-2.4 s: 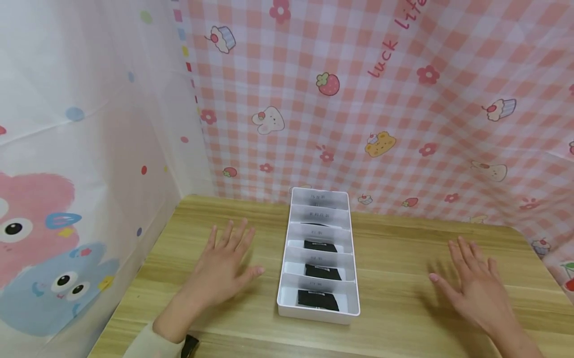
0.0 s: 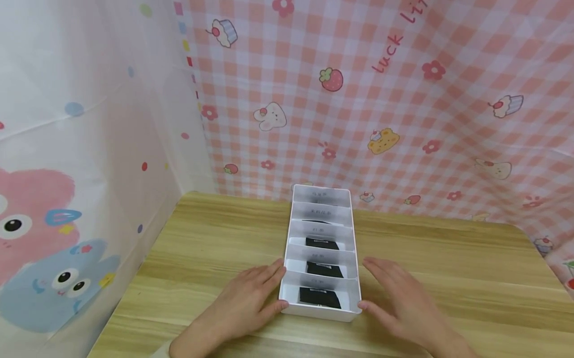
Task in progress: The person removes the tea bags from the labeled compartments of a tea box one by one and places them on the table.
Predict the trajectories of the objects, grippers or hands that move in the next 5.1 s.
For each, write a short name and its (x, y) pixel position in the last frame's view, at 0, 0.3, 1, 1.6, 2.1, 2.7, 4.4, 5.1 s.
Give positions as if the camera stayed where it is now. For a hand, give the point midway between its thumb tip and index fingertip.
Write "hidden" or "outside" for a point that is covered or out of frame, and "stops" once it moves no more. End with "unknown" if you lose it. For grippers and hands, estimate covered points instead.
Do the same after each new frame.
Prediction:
white and black tea bag: (319, 297) (319, 297) (319, 297) (316, 298) (317, 297) (318, 300) (341, 271) (369, 244)
right hand: (355, 276) (341, 283) (323, 297) (320, 302) (319, 305) (320, 306) (352, 256) (378, 228)

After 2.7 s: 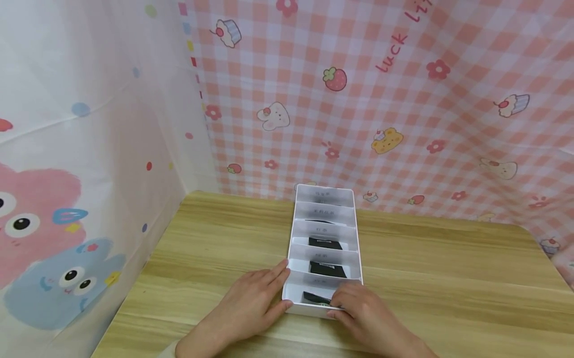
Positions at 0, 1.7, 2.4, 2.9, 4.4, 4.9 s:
white and black tea bag: (321, 299) (343, 271) (371, 244) (389, 232) (382, 252) (382, 253)
right hand: (324, 306) (355, 256) (382, 228) (398, 218) (384, 234) (386, 233)

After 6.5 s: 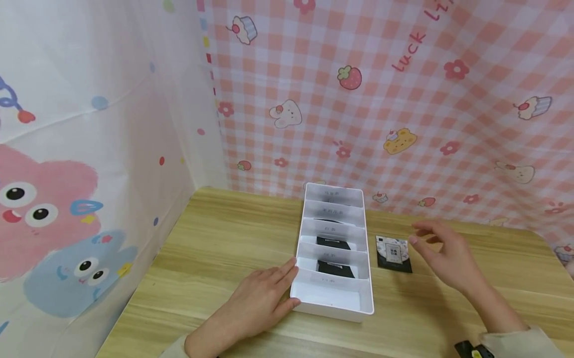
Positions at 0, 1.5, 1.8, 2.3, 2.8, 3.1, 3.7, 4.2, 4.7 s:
right hand: (404, 230) (353, 260) (344, 264) (332, 268) (328, 270) (327, 269) (328, 275) (330, 276) (333, 274)

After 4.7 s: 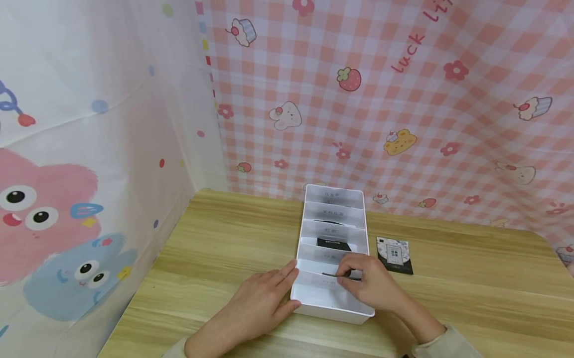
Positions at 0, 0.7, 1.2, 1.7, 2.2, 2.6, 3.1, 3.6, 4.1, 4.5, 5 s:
green and black tea bag: (339, 275) (341, 267) (352, 259) (373, 254) (395, 247) (417, 244) (436, 244) (439, 250) (439, 257) (436, 261) (435, 262)
right hand: (333, 276) (340, 263) (352, 253) (374, 244) (398, 233) (419, 227) (436, 224) (436, 230) (433, 236) (426, 240) (423, 242)

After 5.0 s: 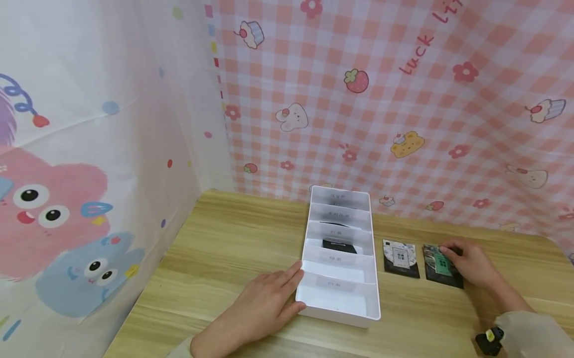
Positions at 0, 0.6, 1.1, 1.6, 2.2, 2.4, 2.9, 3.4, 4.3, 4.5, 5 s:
right hand: (431, 245) (434, 242) (444, 237) (441, 234) (425, 232) (415, 234) (387, 237) (363, 239) (339, 241) (337, 243) (338, 249)

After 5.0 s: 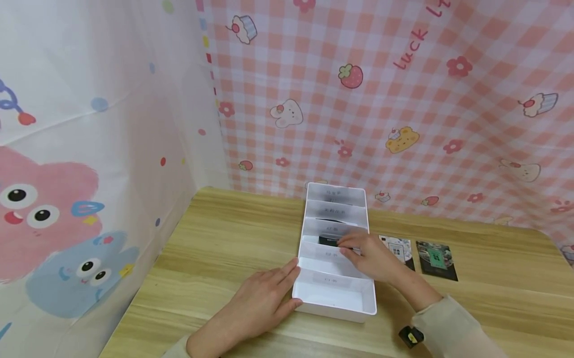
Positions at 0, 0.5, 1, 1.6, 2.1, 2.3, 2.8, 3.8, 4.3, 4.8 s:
red and black tea bag: (332, 242) (331, 242) (332, 242) (336, 246) (340, 242) (344, 240) (353, 234) (410, 229) (449, 233) (475, 242)
right hand: (334, 246) (335, 247) (336, 249) (338, 248) (342, 239) (346, 236) (357, 224) (415, 216) (456, 220) (481, 227)

